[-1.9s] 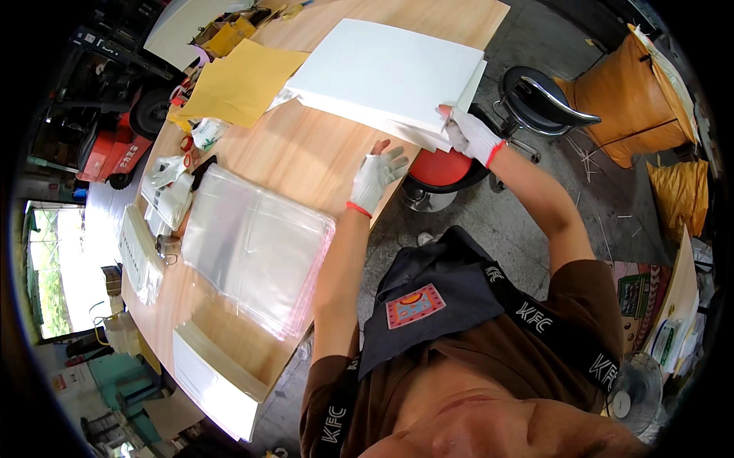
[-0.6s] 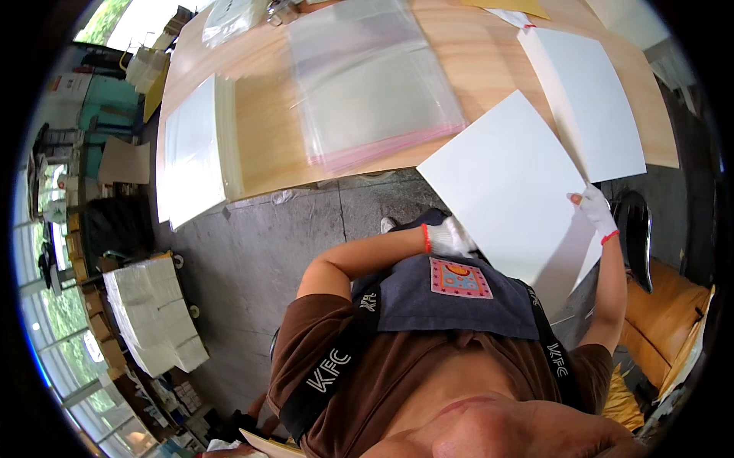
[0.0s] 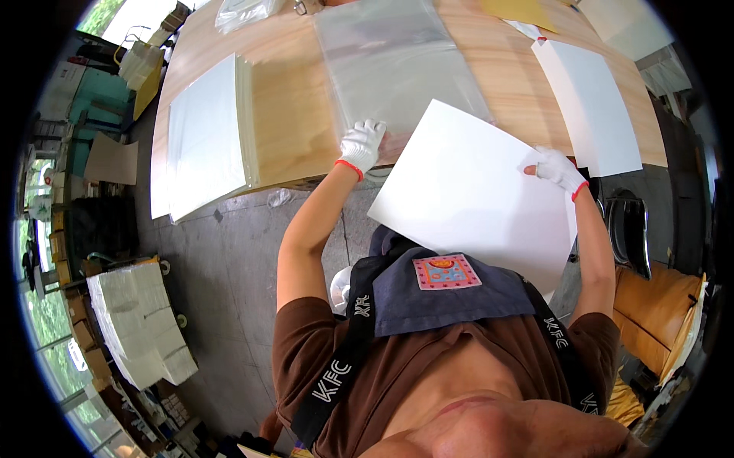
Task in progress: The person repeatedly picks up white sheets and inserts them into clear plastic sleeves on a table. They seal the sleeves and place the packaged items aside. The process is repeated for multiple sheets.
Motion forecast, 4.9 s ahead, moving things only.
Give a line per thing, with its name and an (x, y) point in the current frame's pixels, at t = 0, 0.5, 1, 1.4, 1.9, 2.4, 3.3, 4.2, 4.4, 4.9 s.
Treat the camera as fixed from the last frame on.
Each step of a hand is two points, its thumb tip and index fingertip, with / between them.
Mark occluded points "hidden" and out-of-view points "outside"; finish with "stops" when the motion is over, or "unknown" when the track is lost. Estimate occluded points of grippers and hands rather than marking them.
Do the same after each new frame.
bundle of white sheets: (479, 195) (474, 203) (473, 202) (475, 192) (477, 182) (472, 169) (378, 180) (391, 168) (394, 165) (377, 113)
clear plastic sleeve: (396, 74) (400, 78) (399, 75) (393, 78) (392, 76) (394, 78) (364, 85) (384, 119) (385, 126) (377, 112)
left hand: (377, 147)/(378, 132) (385, 134)/(383, 128) (372, 151)/(372, 139) (373, 173)/(375, 167) (380, 171)/(378, 168) (402, 171)/(409, 166) (304, 162)/(315, 163) (327, 181)/(337, 181) (333, 187)/(342, 186) (325, 209)/(333, 204)
right hand: (529, 171)/(530, 157) (522, 172)/(527, 162) (515, 172)/(525, 168) (528, 175)/(529, 167) (527, 169)/(530, 163) (523, 156)/(527, 151) (429, 116)/(426, 111) (463, 165)/(461, 168) (465, 167)/(466, 171) (462, 186)/(463, 181)

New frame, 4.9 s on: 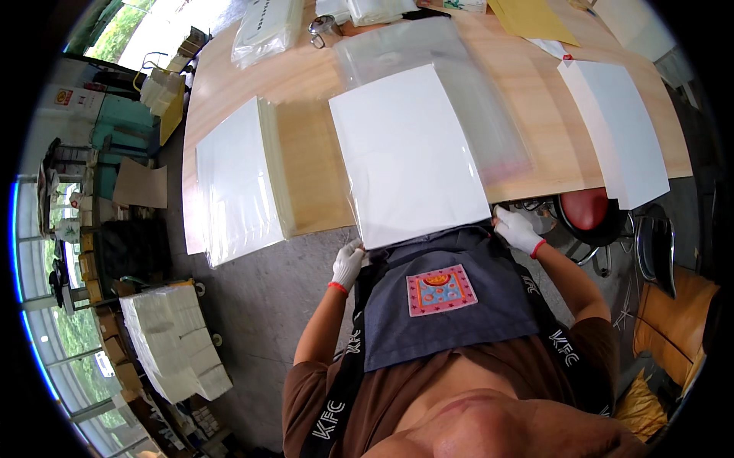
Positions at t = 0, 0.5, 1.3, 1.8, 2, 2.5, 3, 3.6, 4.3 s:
bundle of white sheets: (407, 152) (400, 130) (399, 135) (404, 135) (404, 135) (404, 135) (404, 135) (407, 151) (408, 153)
clear plastic sleeve: (407, 149) (399, 135) (399, 138) (405, 141) (406, 135) (408, 137) (402, 132) (407, 150) (408, 152)
left hand: (362, 250)/(369, 243) (355, 239)/(362, 237) (369, 242)/(370, 242) (372, 243)/(376, 245) (372, 244)/(376, 246) (357, 247)/(353, 232) (375, 239)/(378, 233) (354, 228)/(355, 230) (355, 217)/(356, 214)
right hand: (495, 222)/(495, 215) (489, 212)/(491, 214) (435, 196)/(426, 181) (376, 248)/(384, 247) (434, 243)/(433, 239) (553, 274)/(558, 265) (488, 202)/(474, 185) (485, 200)/(491, 201) (421, 244)/(418, 219)

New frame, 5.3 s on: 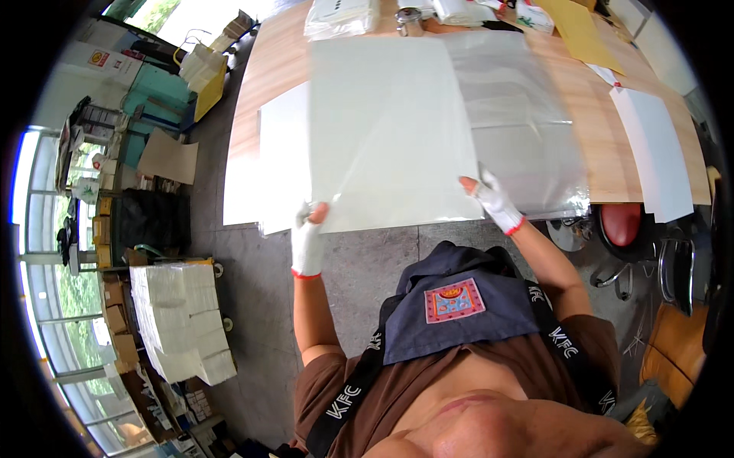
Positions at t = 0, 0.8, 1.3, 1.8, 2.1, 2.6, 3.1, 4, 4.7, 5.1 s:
bundle of white sheets: (390, 132) (315, 150) stops
clear plastic sleeve: (390, 132) (315, 150) stops
bundle of white sheets: (657, 151) (657, 151) (657, 151) (657, 151) (659, 168) (662, 175) (662, 176) (666, 161) (656, 160) (652, 165)
left hand: (326, 202)/(328, 190) (266, 193)/(241, 180) (502, 150)/(500, 122) (502, 128)/(501, 105) (547, 171)/(542, 149) (537, 212)/(541, 191) (540, 217)/(543, 197) (663, 178)/(667, 183) (643, 178)/(653, 188) (634, 194)/(643, 198)
right hand: (468, 179)/(474, 165) (425, 160)/(429, 159) (650, 178)/(655, 177) (651, 217)/(665, 205) (656, 216)/(667, 202) (657, 215)/(670, 201) (661, 213)/(671, 198) (672, 219)/(676, 196) (663, 221)/(662, 195) (655, 235)/(660, 227)

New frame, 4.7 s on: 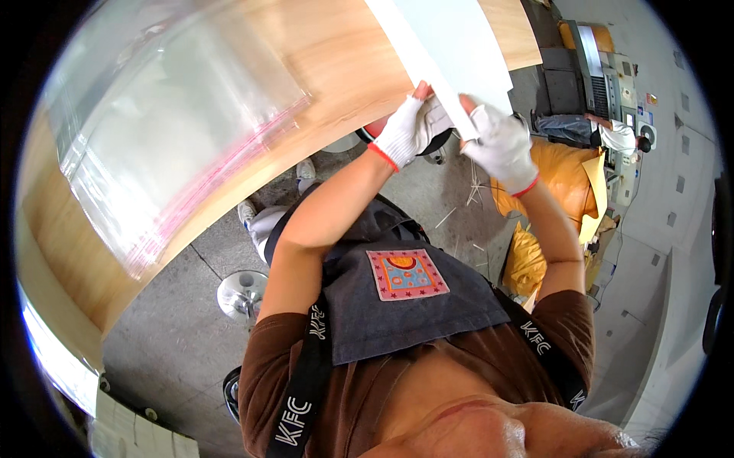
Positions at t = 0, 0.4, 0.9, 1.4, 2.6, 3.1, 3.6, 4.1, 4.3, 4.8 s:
bundle of white sheets: (450, 52) (441, 54) (445, 49) (440, 36) (442, 38) (342, 183) (297, 230) (297, 246) (297, 239) (299, 205)
clear plastic sleeve: (172, 132) (172, 132) (172, 132) (172, 132) (172, 132) (172, 132) (130, 120) (146, 99) (139, 107) (118, 134)
left hand: (422, 77)/(446, 84) (409, 95)/(428, 95) (400, 106)/(407, 98) (392, 36)/(398, 47) (414, 86)/(398, 58) (318, 277)/(331, 256) (173, 210)/(167, 193) (160, 163)/(156, 155) (152, 174)/(149, 166) (145, 228)/(144, 221)
right hand: (472, 133)/(467, 97) (460, 158)/(468, 142) (468, 145)/(424, 142) (437, 135)/(410, 131) (488, 24)/(490, 29) (402, 111)/(415, 109) (342, 178)/(358, 153) (321, 179)/(347, 159) (320, 173)/(347, 155) (346, 148)/(364, 138)

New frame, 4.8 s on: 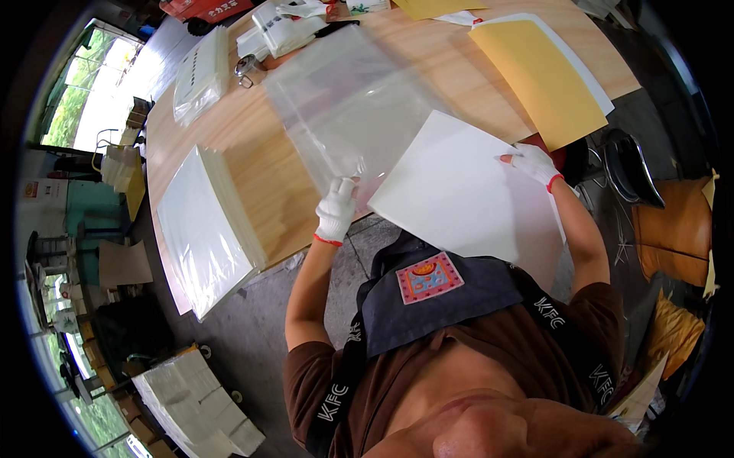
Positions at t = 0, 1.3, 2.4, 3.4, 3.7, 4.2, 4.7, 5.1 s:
bundle of white sheets: (473, 197) (452, 168) (382, 207) (382, 200) (366, 184) (335, 146) (354, 135) (358, 137)
clear plastic sleeve: (356, 117) (349, 116) (356, 132) (368, 160) (363, 172) (343, 149) (359, 142) (358, 140)
left hand: (355, 189)/(356, 183) (394, 180)/(389, 175) (311, 207)/(323, 208) (334, 248)/(340, 237) (335, 264)/(340, 258) (317, 265)/(326, 254) (343, 253)/(351, 249) (346, 246)/(349, 245)
right hand: (503, 158)/(516, 157) (487, 132)/(497, 135) (440, 160)/(435, 160) (450, 183)/(450, 186) (452, 196)/(456, 194) (446, 214)/(443, 209) (466, 177)/(470, 180) (410, 178)/(395, 167)

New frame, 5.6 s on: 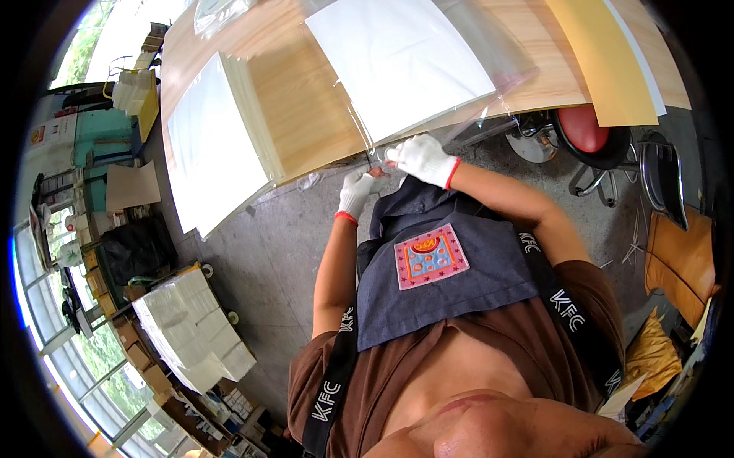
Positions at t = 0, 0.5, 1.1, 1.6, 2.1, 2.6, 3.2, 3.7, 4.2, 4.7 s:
bundle of white sheets: (396, 60) (396, 60) (396, 60) (396, 60) (400, 78) (398, 76) (395, 74) (360, 68) (207, 145) (212, 139)
clear plastic sleeve: (396, 64) (397, 67) (395, 67) (393, 61) (399, 79) (397, 76) (395, 75) (362, 68) (208, 144) (212, 139)
left hand: (376, 170)/(382, 173) (370, 176)/(379, 176) (359, 164)/(358, 149) (376, 167)/(375, 161) (353, 169)/(353, 176) (349, 158)/(346, 150) (353, 144)/(352, 147) (304, 124)/(306, 110) (188, 227)/(192, 222) (211, 194)/(182, 186)
right hand: (396, 164)/(397, 159) (424, 167)/(421, 157) (530, 171)/(535, 150) (492, 122)/(481, 110) (484, 122)/(493, 123) (482, 103)/(489, 98) (477, 111)/(484, 111) (462, 96)/(455, 92) (276, 149)/(283, 134) (363, 89)/(364, 78)

